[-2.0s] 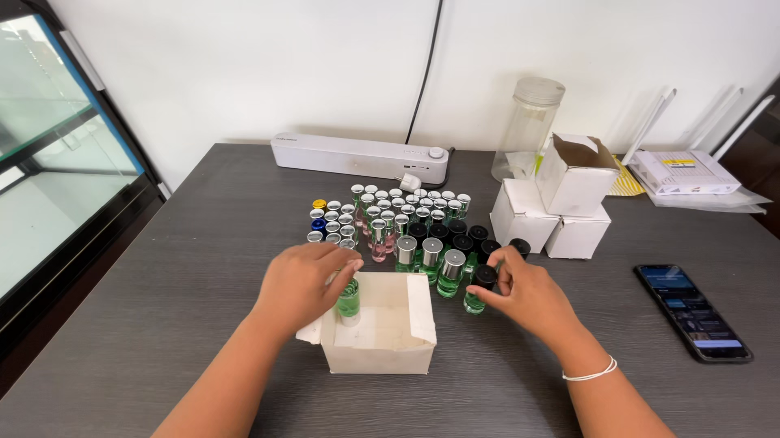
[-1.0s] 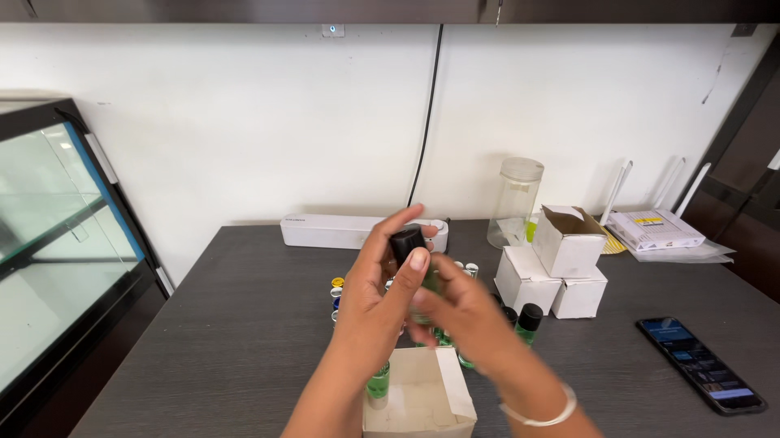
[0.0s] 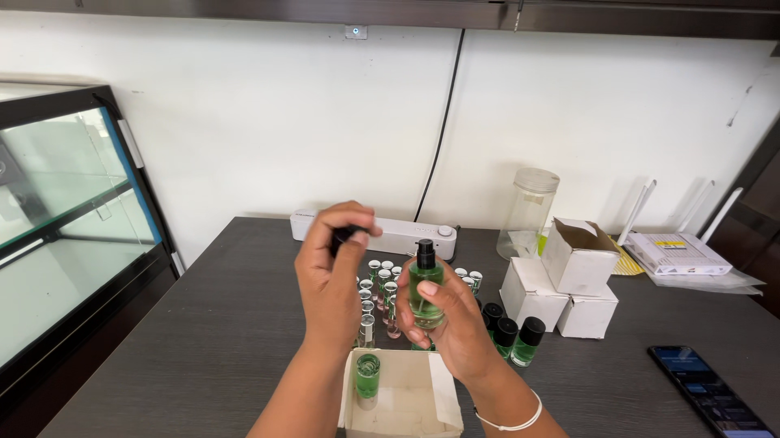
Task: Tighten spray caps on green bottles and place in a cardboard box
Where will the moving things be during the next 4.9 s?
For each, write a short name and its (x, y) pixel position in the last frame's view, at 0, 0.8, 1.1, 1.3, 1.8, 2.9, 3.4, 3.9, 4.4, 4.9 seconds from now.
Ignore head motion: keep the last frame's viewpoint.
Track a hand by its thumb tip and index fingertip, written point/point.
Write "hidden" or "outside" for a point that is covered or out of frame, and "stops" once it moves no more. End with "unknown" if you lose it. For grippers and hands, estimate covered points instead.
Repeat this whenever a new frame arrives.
green glass spray bottle: (425, 287) (432, 289) (432, 294) (423, 281) (412, 271) (394, 256) (396, 264) stops
black bottle cap: (346, 236) (403, 254) (400, 252) (381, 255) (375, 259) (364, 251) hidden hidden hidden hidden
left hand: (359, 234)/(369, 227) (432, 272)/(440, 283) (428, 273)/(440, 275) (421, 265)/(415, 273) (407, 246)/(416, 251) (401, 232)/(402, 231) (383, 230)/(406, 232) (378, 234)/(408, 238) (386, 233)/(412, 236) (386, 235)/(411, 234)
right hand: (421, 285)/(403, 286) (403, 291)/(417, 317) (403, 297)/(424, 315) (398, 293)/(405, 269) (404, 293)/(400, 276) (386, 286)/(391, 263) (399, 281)/(392, 273) (419, 275)/(390, 288) (405, 285)/(389, 284) (401, 288)/(390, 279)

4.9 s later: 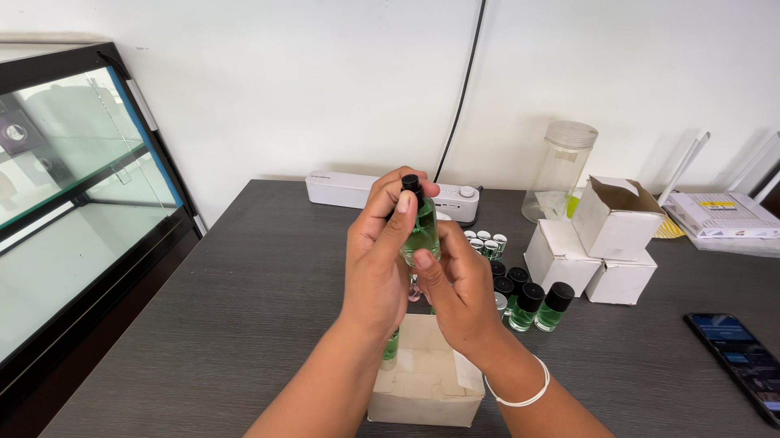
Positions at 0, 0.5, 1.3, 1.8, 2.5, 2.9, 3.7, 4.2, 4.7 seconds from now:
left hand: (408, 194)/(436, 193) (414, 203)/(437, 195) (429, 201)/(445, 187) (425, 207)/(449, 196) (437, 198)/(440, 180) (427, 198)/(439, 186) (417, 203)/(449, 185) (414, 203)/(442, 194) (411, 197)/(434, 184)
right hand: (424, 252)/(412, 243) (458, 231)/(408, 247) (419, 250)/(405, 235) (442, 251)/(402, 246) (415, 255)/(423, 226) (424, 242)/(433, 203) (427, 245)/(427, 211) (422, 247)/(415, 229) (415, 246)/(437, 226)

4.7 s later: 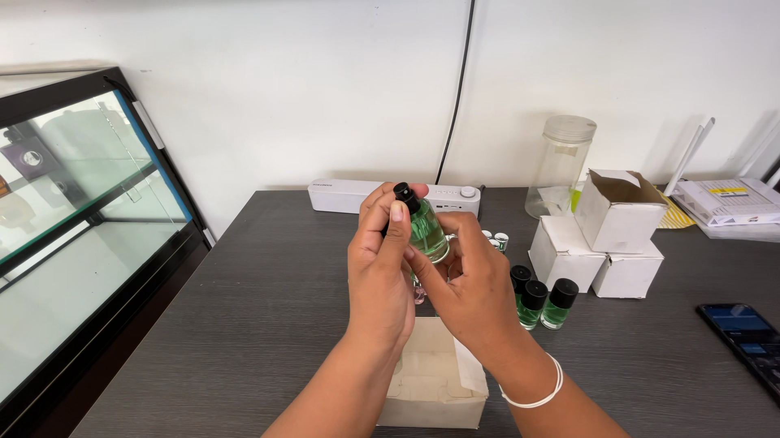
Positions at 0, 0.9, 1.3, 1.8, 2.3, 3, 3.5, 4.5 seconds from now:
green glass spray bottle: (423, 225) (436, 227) (426, 225) (437, 231) (445, 230) (444, 233) (438, 234) (432, 231)
black bottle cap: (386, 227) (391, 225) (390, 218) (394, 209) (401, 206) (405, 210) (394, 210) (392, 219)
left hand: (399, 203)/(424, 188) (421, 208)/(442, 190) (418, 210)/(437, 197) (427, 218)/(448, 205) (446, 229)/(470, 211) (452, 229)/(464, 210) (449, 229)/(453, 210) (430, 212)/(442, 200)
right hand: (410, 251)/(430, 229) (439, 245)/(428, 226) (421, 254)/(421, 224) (422, 252)/(432, 226) (442, 250)/(439, 223) (436, 252)/(433, 218) (419, 257)/(423, 219) (419, 254)/(426, 241)

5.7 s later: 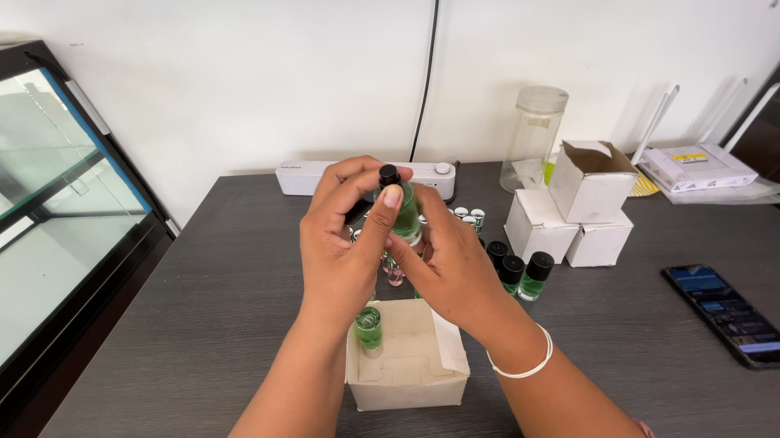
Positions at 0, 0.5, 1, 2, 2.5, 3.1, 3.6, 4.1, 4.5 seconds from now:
green glass spray bottle: (402, 208) (391, 208) (396, 220) (404, 212) (401, 212) (430, 221) (438, 236) (416, 224) (435, 237)
black bottle cap: (358, 209) (347, 213) (345, 216) (352, 215) (359, 212) (386, 222) (393, 228) (369, 217) (389, 230)
left hand: (393, 190)/(404, 177) (387, 190)/(396, 184) (380, 189)/(401, 185) (387, 194)/(398, 183) (391, 190)/(400, 182) (423, 210)/(437, 194) (428, 227)/(450, 208) (421, 213)/(419, 198) (434, 230)/(443, 210)
right hand: (388, 235)/(391, 194) (387, 232)/(386, 198) (416, 219)/(385, 243) (430, 211)/(392, 213) (428, 204)/(396, 206) (461, 204)/(411, 206) (451, 208)/(402, 214) (444, 209)/(400, 184) (460, 209)/(439, 231)

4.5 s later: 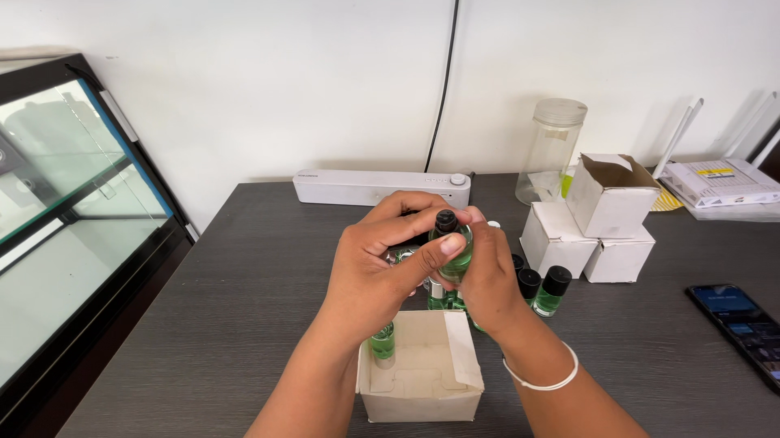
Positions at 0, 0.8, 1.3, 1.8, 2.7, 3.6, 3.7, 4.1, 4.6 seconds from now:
green glass spray bottle: (452, 247) (426, 223) (424, 223) (433, 223) (424, 216) (437, 232) (439, 231) (428, 225) (421, 222)
black bottle cap: (408, 238) (381, 220) (372, 229) (380, 225) (366, 229) (379, 243) (381, 243) (369, 236) (359, 231)
left hand: (453, 240)/(463, 220) (431, 207)/(420, 195) (425, 211)/(426, 187) (422, 208)/(430, 186) (410, 197)/(419, 182) (425, 211)/(431, 186) (427, 215)/(433, 186) (413, 201)/(421, 184) (410, 199)/(412, 183)
right hand: (477, 220)/(455, 241) (418, 246)/(411, 208) (432, 238)/(423, 199) (463, 216)/(415, 208) (438, 225)/(422, 201) (463, 222)/(421, 226) (466, 219)/(422, 225) (452, 213)/(409, 221) (403, 246)/(415, 214)

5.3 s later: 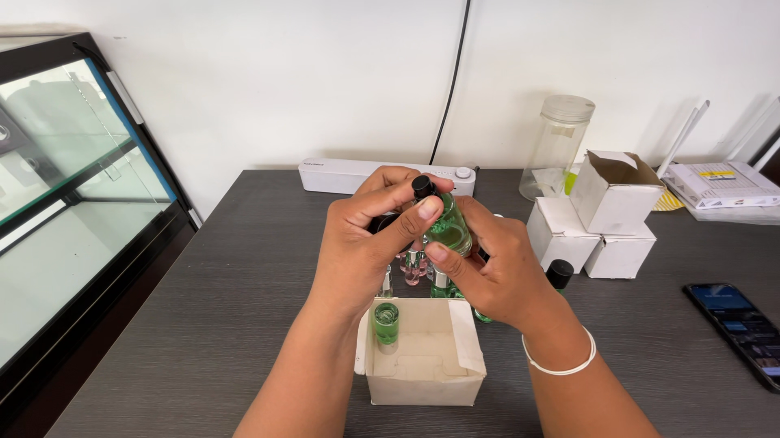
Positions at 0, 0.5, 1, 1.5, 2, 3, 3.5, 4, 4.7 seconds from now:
green glass spray bottle: (444, 219) (435, 205) (443, 211) (452, 215) (440, 211) (448, 213) (432, 207) (432, 206) (438, 217)
left hand: (444, 205)/(447, 182) (431, 184)/(432, 170) (436, 190)/(441, 171) (444, 201)/(450, 180) (430, 190)/(435, 186) (429, 197)/(440, 189) (412, 189)/(409, 196) (415, 188)/(420, 178) (422, 201)/(439, 189)
right hand: (437, 243)/(431, 219) (430, 231)/(439, 194) (442, 224)/(436, 192) (470, 219)/(431, 201) (458, 215)/(432, 185) (475, 209)/(439, 208) (431, 235)/(430, 196) (427, 229)/(442, 189) (447, 237)/(433, 201)

